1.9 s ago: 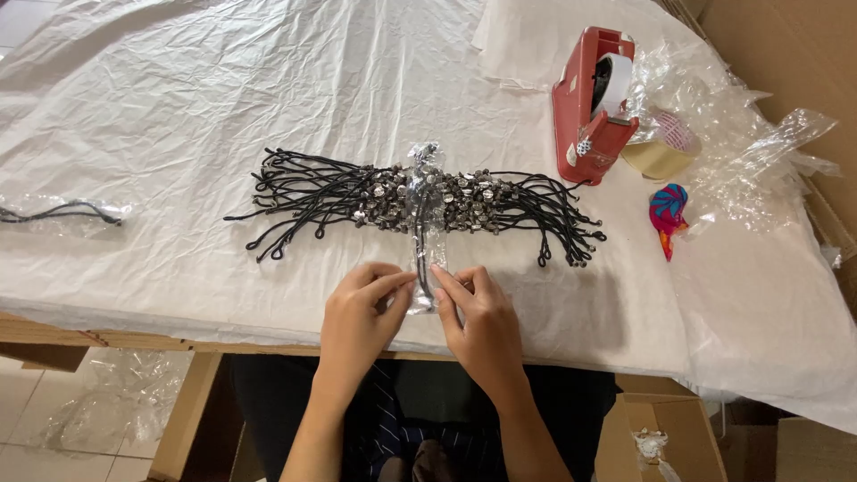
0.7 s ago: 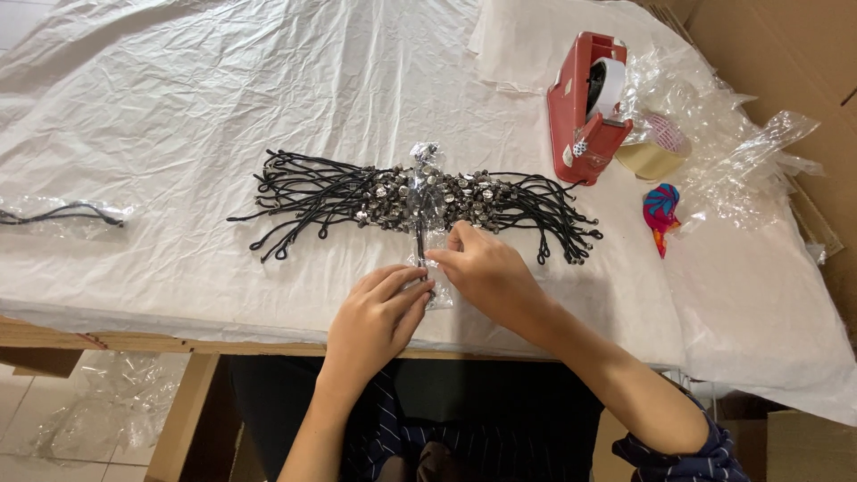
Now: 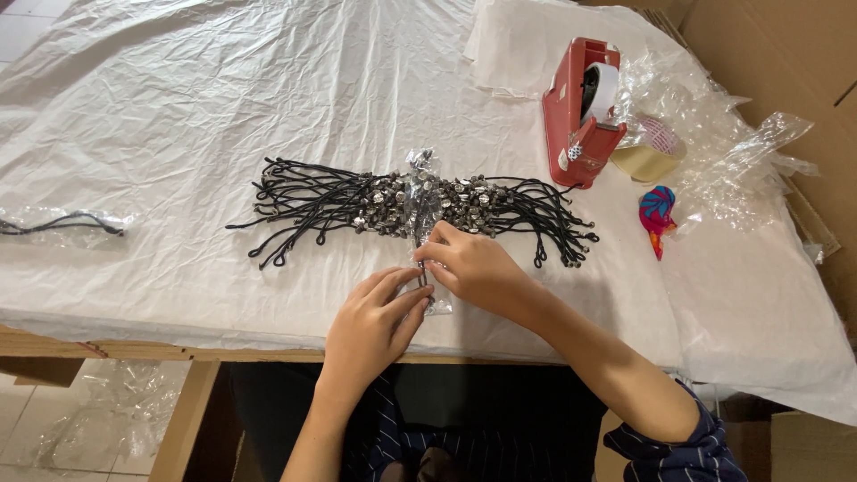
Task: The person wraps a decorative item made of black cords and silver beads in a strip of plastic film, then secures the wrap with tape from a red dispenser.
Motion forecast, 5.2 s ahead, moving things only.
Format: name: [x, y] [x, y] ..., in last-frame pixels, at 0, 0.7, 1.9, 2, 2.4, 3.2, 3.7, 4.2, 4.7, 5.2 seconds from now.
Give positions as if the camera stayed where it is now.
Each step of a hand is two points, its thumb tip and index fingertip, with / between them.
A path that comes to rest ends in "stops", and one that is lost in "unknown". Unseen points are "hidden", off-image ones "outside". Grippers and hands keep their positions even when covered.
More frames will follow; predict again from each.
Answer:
right hand: [428, 265]/[422, 261] [623, 108]/[615, 128] [622, 120]/[622, 129] [625, 121]/[623, 131] [652, 122]/[620, 138] [618, 107]/[604, 120] [619, 124]/[598, 138] [615, 124]/[590, 142] stops

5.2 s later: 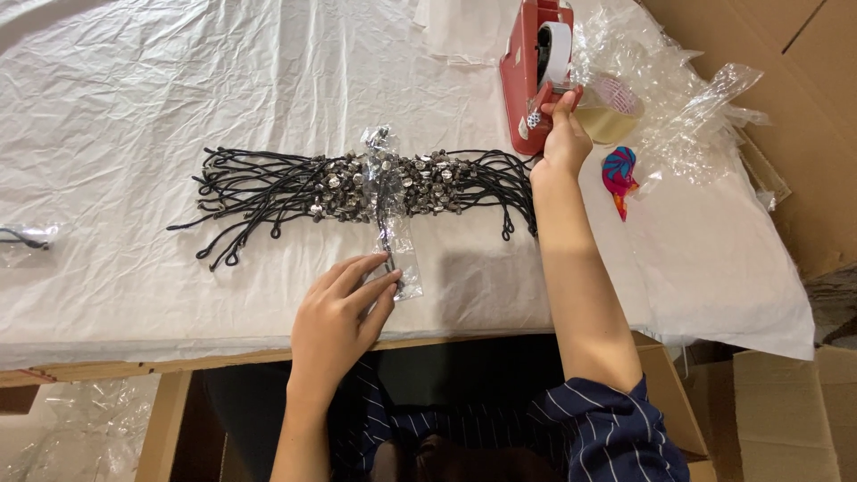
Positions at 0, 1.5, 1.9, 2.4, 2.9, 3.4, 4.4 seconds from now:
right hand: [570, 89]/[545, 108] [592, 83]/[553, 104] [586, 93]/[547, 112] [590, 90]/[553, 96] [571, 89]/[546, 114] [569, 92]/[549, 114] [410, 207]/[397, 271]

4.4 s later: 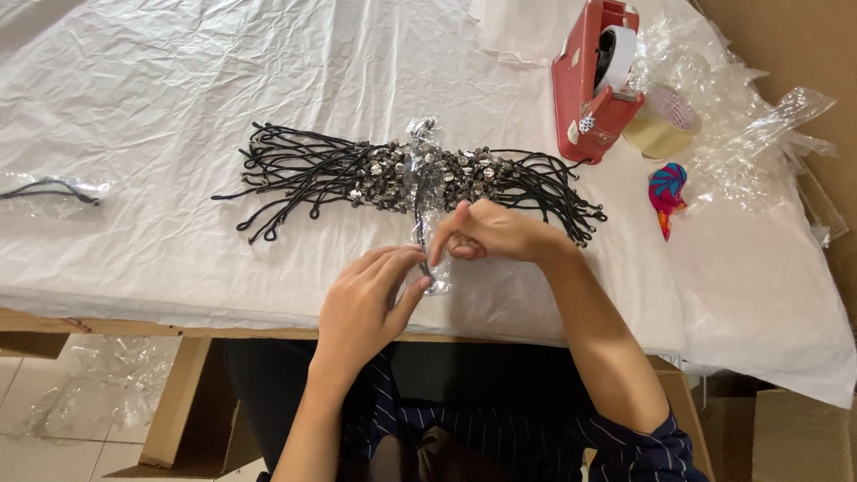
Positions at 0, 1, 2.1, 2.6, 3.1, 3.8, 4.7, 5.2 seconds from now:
left hand: [425, 280]/[425, 259] [400, 257]/[399, 251] [426, 272]/[401, 237] [435, 286]/[437, 274] [435, 284]/[437, 273] [435, 287]/[439, 272] [443, 290]/[439, 268] [446, 292]/[437, 265]
right hand: [455, 198]/[431, 261] [415, 269]/[394, 236] [428, 250]/[412, 190] [426, 232]/[412, 191] [433, 234]/[435, 232] [430, 234]/[437, 235] [421, 237]/[437, 179] [423, 230]/[434, 180]

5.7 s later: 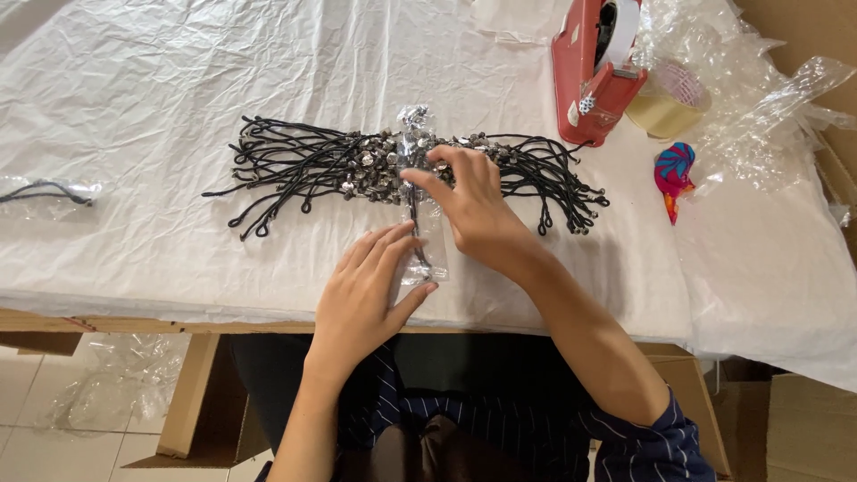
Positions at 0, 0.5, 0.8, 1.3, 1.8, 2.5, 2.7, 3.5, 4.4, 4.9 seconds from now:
beaded cord necklace in clear plastic sleeve: [416, 195] [420, 161] [512, 105] [388, 202] [280, 236] [249, 237] [256, 225] [24, 154] [3, 158] [15, 154]
left hand: [436, 287]/[422, 244] [426, 269]/[376, 205] [424, 269]/[387, 212] [337, 263]/[299, 194] [202, 235]/[215, 218] [132, 224]/[167, 222] [144, 215]/[172, 207] outside [60, 160]/outside [48, 151]/[11, 139]
right hand: [454, 201]/[406, 177] [422, 197]/[410, 177] [520, 101]/[495, 102] [458, 170]/[435, 158] [391, 246]/[386, 234] [391, 257]/[385, 253] [394, 253]/[387, 248] [393, 260]/[380, 263] stops

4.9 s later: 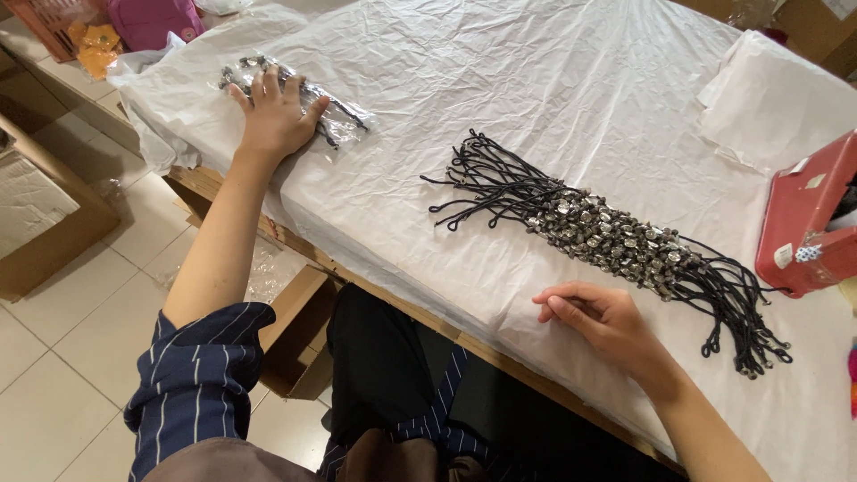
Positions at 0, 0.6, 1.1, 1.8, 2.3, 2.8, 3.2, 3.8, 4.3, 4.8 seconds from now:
beaded cord necklace in clear plastic sleeve: [312, 91] [374, 95] stops
black cord necklace with silver beads: hidden hidden hidden [669, 231] [709, 197] [721, 219] [670, 197] [645, 210] [685, 204] [656, 225]
left hand: [326, 96]/[302, 77] [344, 61]/[320, 39] [635, 226]/[638, 217] [649, 228]/[655, 222] [659, 226]/[682, 194] [622, 190]/[639, 176] [572, 137]/[621, 79] [604, 99]/[607, 79] [575, 68]/[581, 57] [633, 149]/[634, 134]
right hand: [554, 303]/[538, 303] [563, 300]/[548, 295] [666, 256]/[669, 247] [668, 255]/[676, 244] [752, 186]/[752, 188] [827, 206]/[829, 208] [764, 255]/[729, 235] [760, 209]/[748, 190] outside [765, 210]/[741, 193]

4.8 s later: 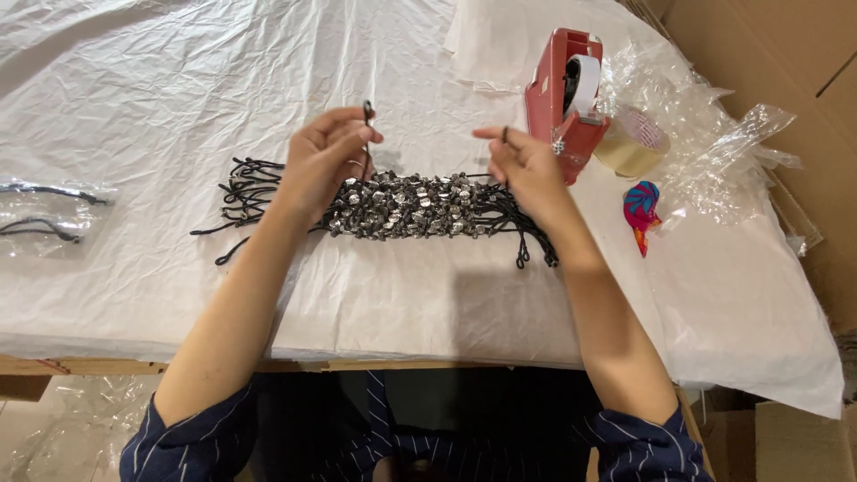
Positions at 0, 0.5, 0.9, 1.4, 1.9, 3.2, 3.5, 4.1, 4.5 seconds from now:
black cord necklace with silver beads: [426, 187] [415, 233] [422, 279] [426, 285] stops
left hand: [367, 133]/[367, 117] [290, 104]/[299, 89] [399, 158]/[396, 142] [431, 190]/[430, 171] [435, 189]/[431, 174] [439, 185]/[439, 174] [438, 189]/[444, 182] [432, 175]/[437, 173] [436, 177]/[442, 180]
right hand: [492, 140]/[475, 132] [544, 130]/[514, 139] [459, 162]/[453, 148] [442, 180]/[440, 166] [442, 182]/[440, 168] [448, 179]/[444, 175] [445, 180]/[440, 179] [436, 183]/[442, 174] [440, 182]/[437, 168]

